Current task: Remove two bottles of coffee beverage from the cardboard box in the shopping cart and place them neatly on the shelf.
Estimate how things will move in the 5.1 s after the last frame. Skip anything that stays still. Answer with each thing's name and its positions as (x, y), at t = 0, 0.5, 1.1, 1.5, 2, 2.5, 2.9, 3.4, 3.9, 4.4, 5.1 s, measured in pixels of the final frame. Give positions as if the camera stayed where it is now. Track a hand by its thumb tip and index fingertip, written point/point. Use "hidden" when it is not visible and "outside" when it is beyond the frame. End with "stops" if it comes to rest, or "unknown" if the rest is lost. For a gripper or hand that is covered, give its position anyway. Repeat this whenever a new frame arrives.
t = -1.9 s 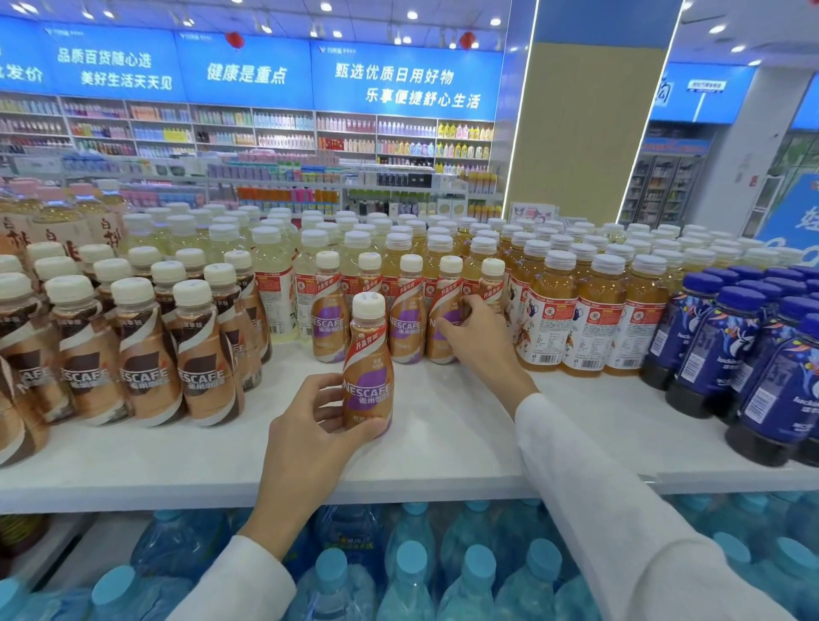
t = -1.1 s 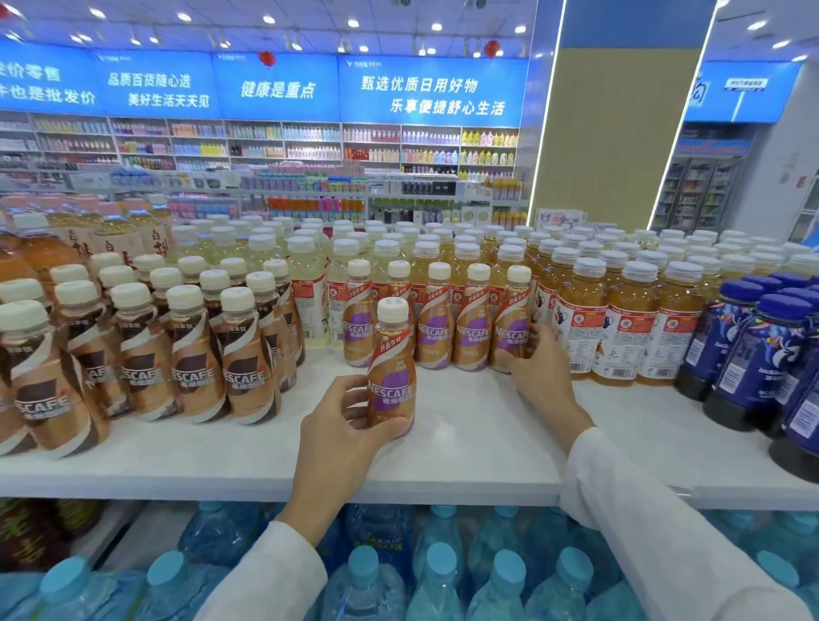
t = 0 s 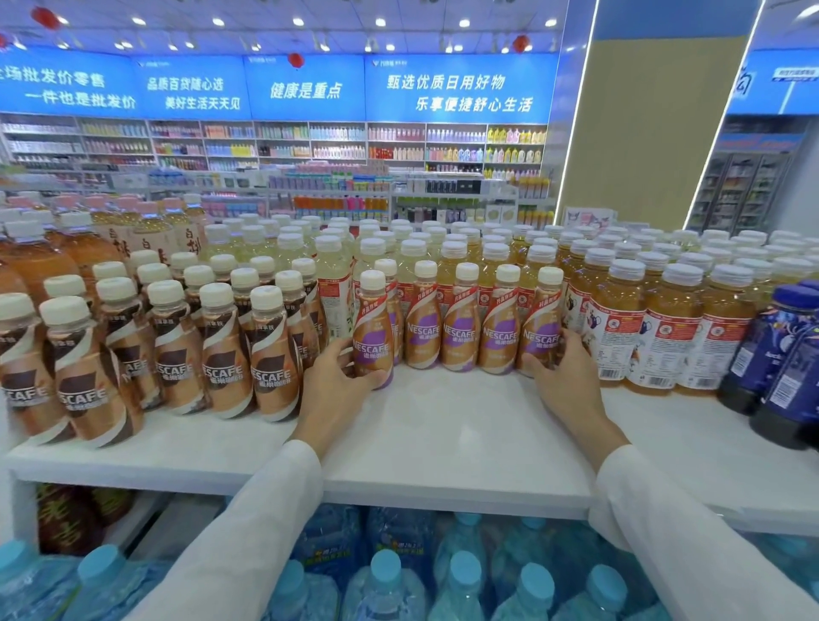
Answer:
left hand: (386, 375)/(362, 340) (374, 398)/(348, 366) outside unknown
right hand: (523, 355)/(548, 332) (527, 390)/(541, 356) outside outside outside outside outside outside outside outside outside

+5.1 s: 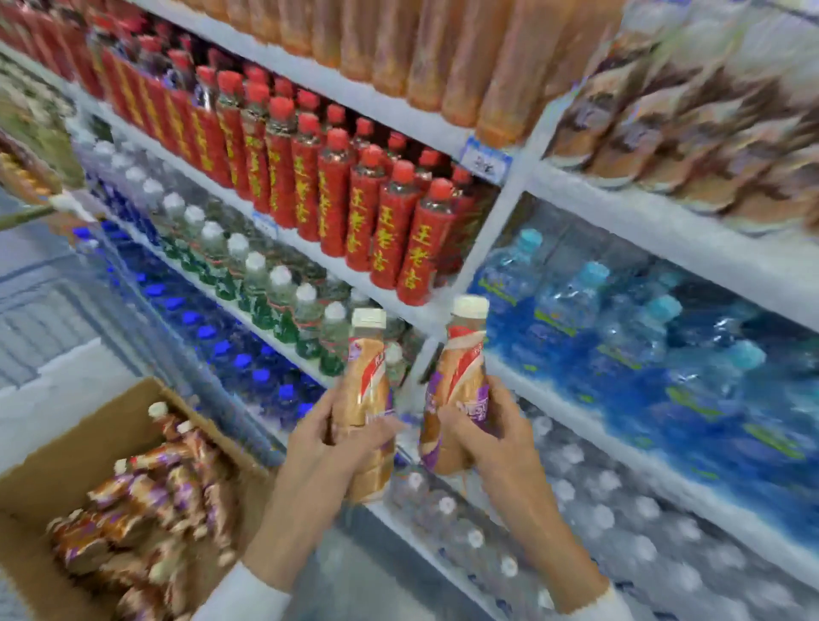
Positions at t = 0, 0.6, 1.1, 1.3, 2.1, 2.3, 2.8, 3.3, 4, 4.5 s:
purple-label Nescafe bottle: (365, 403) outside outside outside outside outside outside outside outside outside
purple-label Nescafe bottle: (456, 387) outside outside outside outside outside outside outside outside outside
left hand: (412, 431)/(401, 399) outside outside outside outside outside outside outside outside outside
right hand: (446, 413)/(460, 390) outside outside outside outside outside outside outside outside outside

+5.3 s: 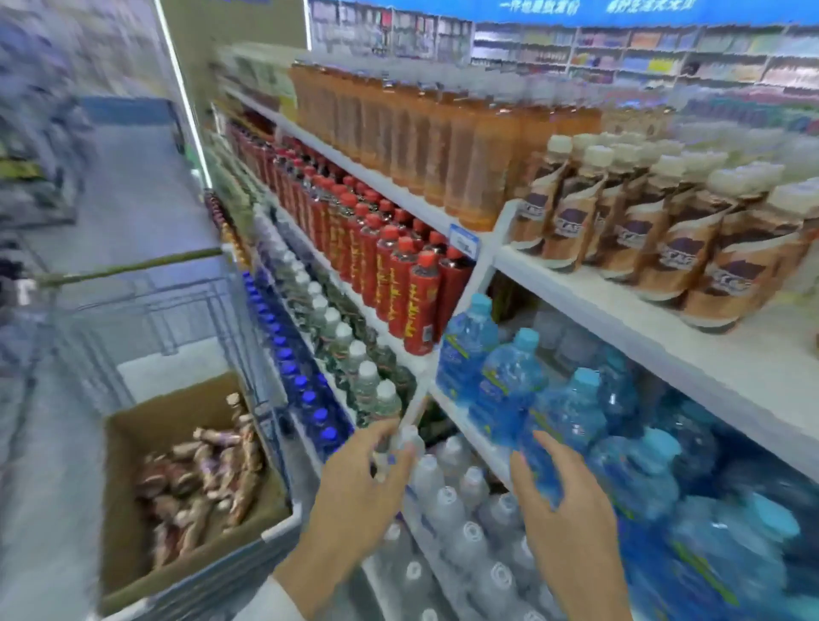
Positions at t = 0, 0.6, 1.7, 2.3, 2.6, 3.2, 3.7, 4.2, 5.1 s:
purple-label Nescafe bottle: hidden (170, 469) (203, 482) (123, 549) (127, 548) (103, 455) (285, 377) (798, 514) outside
purple-label Nescafe bottle: hidden (174, 542) (174, 542) (174, 542) (180, 542) (161, 430) (339, 386) outside outside
left hand: (414, 442)/(407, 419) (147, 524)/(143, 525) (200, 477)/(213, 492) (159, 530)/(153, 573) (148, 538)/(149, 573) (127, 441)/(132, 457) (307, 379)/(312, 383) outside outside
right hand: (509, 460)/(523, 432) (240, 490)/(260, 479) (214, 441)/(219, 440) (185, 525)/(168, 512) (196, 537)/(183, 526) (155, 447)/(177, 437) (333, 398)/(357, 402) outside outside

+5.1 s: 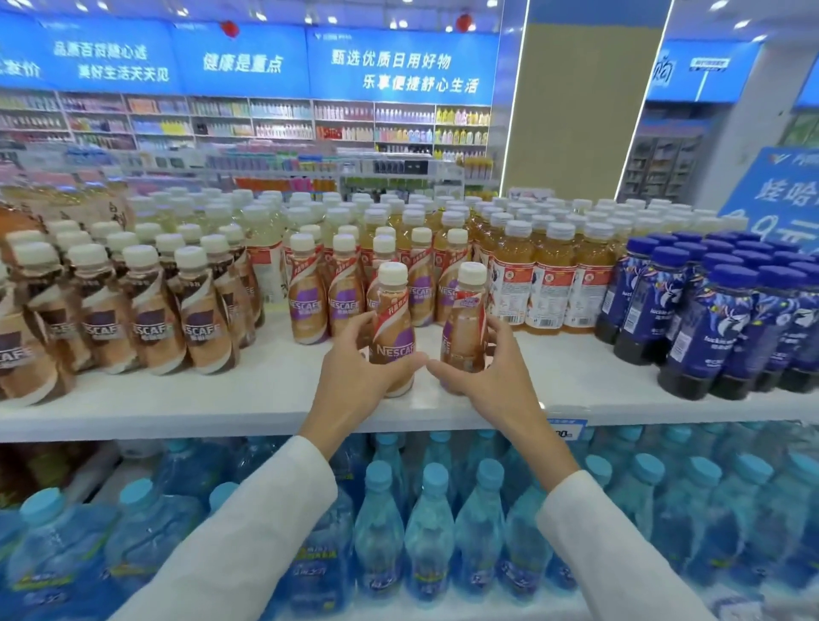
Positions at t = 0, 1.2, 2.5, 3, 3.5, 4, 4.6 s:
purple-label Nescafe bottle: (392, 332) (420, 293) stops
purple-label Nescafe bottle: (465, 328) (460, 299) (463, 292) stops
left hand: (426, 354)/(383, 320) (437, 323)/(412, 307) (405, 356)/(387, 347) outside unknown
right hand: (430, 359)/(475, 318) (450, 336)/(460, 304) (484, 363)/(481, 343) (279, 595)/(279, 540) outside outside outside

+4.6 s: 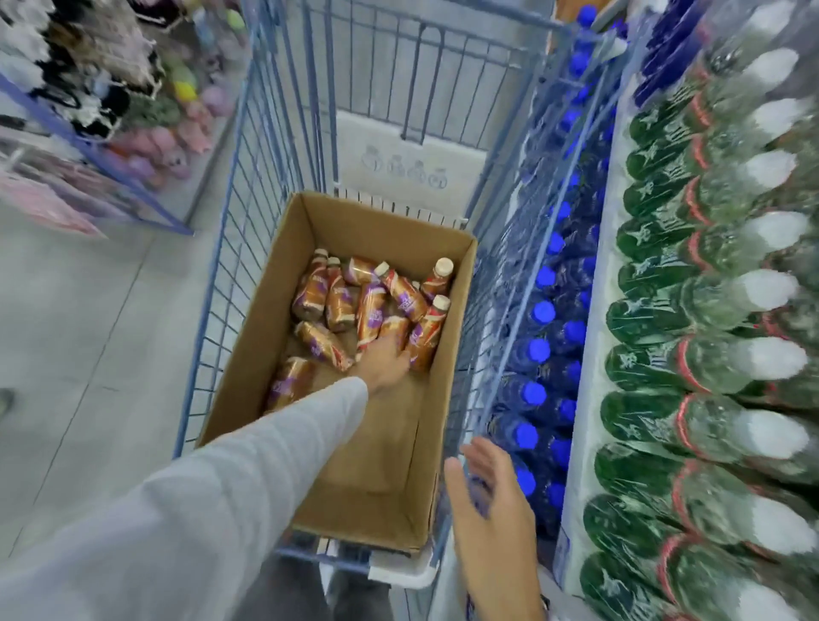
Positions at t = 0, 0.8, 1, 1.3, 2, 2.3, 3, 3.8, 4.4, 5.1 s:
purple-label Nescafe bottle: (427, 333) (369, 341) (311, 366) (286, 366) (313, 320) (435, 395) hidden hidden hidden hidden
purple-label Nescafe bottle: (403, 293) (403, 293) (403, 293) (403, 291) (414, 317) (562, 504) hidden hidden hidden hidden
left hand: (411, 350)/(401, 340) (381, 353)/(357, 333) (326, 375)/(304, 355) (301, 372)/(279, 355) (330, 342)/(319, 309) (451, 440)/(445, 374) unknown
right hand: (443, 461)/(462, 433) (405, 342)/(414, 332) (397, 306)/(421, 299) (389, 306)/(431, 303) (393, 331)/(426, 333) (497, 511)/(532, 481) unknown

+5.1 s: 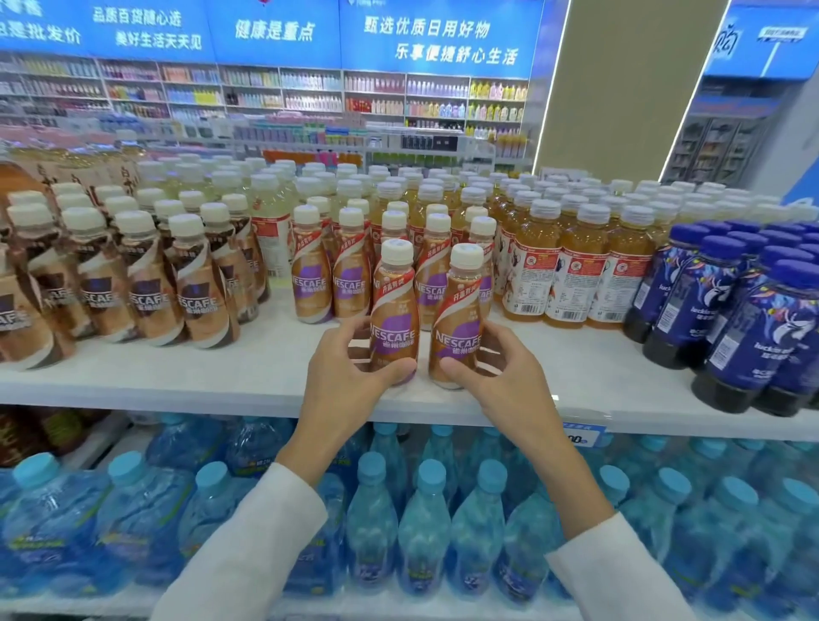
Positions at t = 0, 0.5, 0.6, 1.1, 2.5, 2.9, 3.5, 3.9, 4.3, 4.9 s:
purple-label Nescafe bottle: (394, 314) (308, 298) (294, 291) (287, 281) (295, 285) (295, 285) hidden hidden hidden hidden
purple-label Nescafe bottle: (457, 318) (356, 302) (336, 295) (328, 284) (342, 288) (342, 288) hidden hidden hidden hidden
left hand: (419, 358)/(378, 316) (334, 343)/(305, 306) (320, 337)/(295, 300) (312, 325)/(286, 289) (259, 371)/(240, 345) outside unknown
right hand: (439, 363)/(467, 321) (340, 344)/(379, 320) (325, 335)/(364, 311) (319, 323)/(357, 299) (330, 379)/(346, 343) (174, 598)/(183, 542) outside outside outside outside

